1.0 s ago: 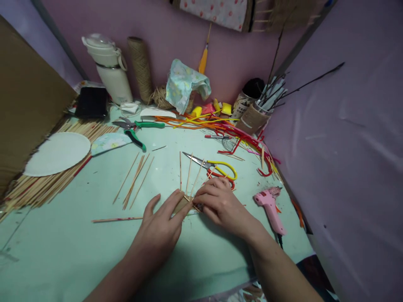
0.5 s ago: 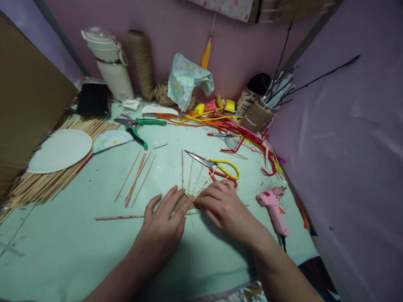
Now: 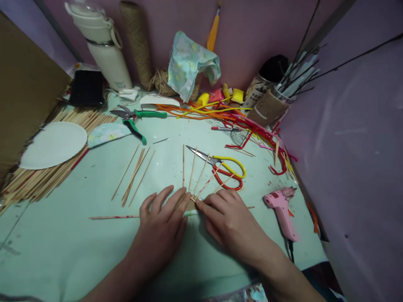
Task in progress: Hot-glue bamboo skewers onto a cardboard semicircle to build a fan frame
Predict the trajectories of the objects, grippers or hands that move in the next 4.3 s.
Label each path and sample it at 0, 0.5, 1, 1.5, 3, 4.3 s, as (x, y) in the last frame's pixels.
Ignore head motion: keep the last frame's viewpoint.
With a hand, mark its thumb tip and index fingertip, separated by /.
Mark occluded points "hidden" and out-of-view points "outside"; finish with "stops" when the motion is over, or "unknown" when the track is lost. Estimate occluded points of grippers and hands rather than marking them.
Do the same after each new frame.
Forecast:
left hand: (183, 211)/(191, 196) (184, 213)/(193, 200) (185, 215)/(196, 201) (189, 217)/(196, 203) (177, 211)/(186, 203) (182, 210)/(183, 193)
right hand: (204, 215)/(198, 209) (204, 214)/(199, 212) (203, 214)/(201, 214) (203, 214)/(199, 212) (209, 218)/(207, 216) (280, 202)/(272, 190)

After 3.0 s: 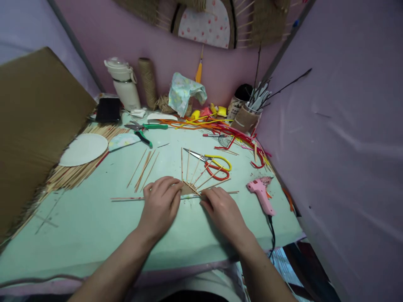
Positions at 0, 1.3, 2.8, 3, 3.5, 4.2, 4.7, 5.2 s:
pink hot glue gun: (260, 191) (260, 191) (260, 191) (260, 191) (260, 191) (259, 185) (308, 194) (251, 187)
left hand: (178, 190)/(184, 185) (182, 194)/(182, 181) (172, 188)/(177, 183) (172, 188)/(177, 185) (174, 187)/(175, 192) (176, 186)/(175, 192) (178, 183)/(180, 180) (184, 164)/(186, 163)
right hand: (203, 201)/(201, 199) (249, 176)/(246, 172) (226, 169)/(221, 166) (220, 173)/(215, 176) (245, 177)/(237, 184) (257, 192)/(263, 190) (306, 200)/(280, 191) (257, 177)/(243, 182)

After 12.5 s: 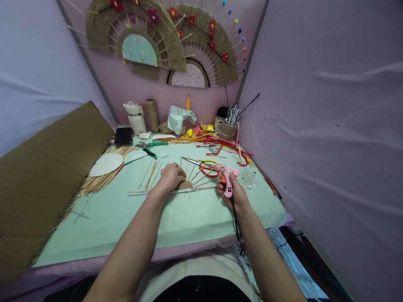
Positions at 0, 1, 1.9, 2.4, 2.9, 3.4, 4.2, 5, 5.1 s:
pink hot glue gun: (227, 178) (227, 177) (235, 173) (266, 166) (212, 154) (210, 161) (247, 161) (235, 179) (233, 183)
bunch of short bamboo skewers: (150, 174) (150, 174) (150, 174) (150, 174) (150, 174) (149, 173) (159, 161) (144, 159) (145, 160)
left hand: (183, 178)/(185, 179) (184, 178)/(185, 179) (166, 154)/(169, 154) (164, 153)/(160, 152) (139, 154)/(137, 153) (150, 171)/(146, 169) (158, 170)/(157, 166) (153, 153)/(153, 157) (154, 155)/(154, 158)
right hand: (229, 169)/(222, 176) (228, 169)/(222, 176) (241, 167)/(231, 172) (279, 163)/(258, 169) (220, 147)/(210, 156) (218, 153)/(208, 161) (251, 159)/(242, 164) (236, 181)/(239, 172) (226, 177)/(229, 168)

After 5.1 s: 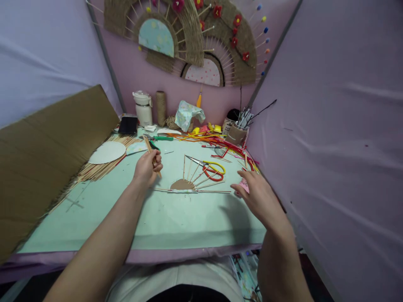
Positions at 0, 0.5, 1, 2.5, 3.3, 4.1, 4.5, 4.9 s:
bunch of short bamboo skewers: (152, 154) (152, 158) (150, 160) (147, 158) (163, 161) (176, 170) (175, 173) (170, 167)
left hand: (159, 150)/(158, 153) (161, 155)/(161, 156) (162, 156)/(161, 157) (160, 153)/(161, 157) (175, 165)/(172, 166) (178, 190)/(177, 179) (177, 189)/(176, 180) (175, 175)/(174, 175)
right hand: (232, 183)/(235, 173) (195, 168)/(195, 169) (191, 176)/(191, 178) (186, 181)/(187, 173) (194, 174)/(191, 178) (191, 172)/(190, 178) (194, 173)/(192, 173) (191, 177)/(190, 179)

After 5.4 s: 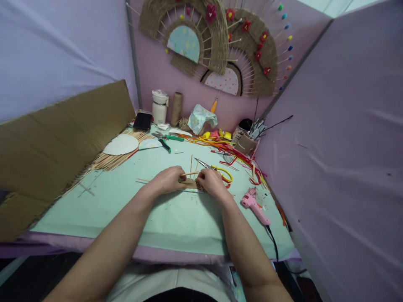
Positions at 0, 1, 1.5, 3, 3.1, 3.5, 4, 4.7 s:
bunch of short bamboo skewers: (188, 174) (187, 174) (186, 172) (182, 167) (186, 165) (191, 175) stops
left hand: (185, 185)/(185, 182) (184, 182)/(184, 182) (180, 178)/(181, 183) (180, 171)/(180, 176) (185, 168)/(183, 173) (187, 181)/(187, 182) stops
right hand: (199, 178)/(198, 181) (200, 175)/(194, 175) (199, 178)/(191, 178) (216, 171)/(209, 169) (215, 176)/(208, 175) (206, 186)/(200, 186) (204, 187)/(198, 187) (208, 182)/(202, 182)

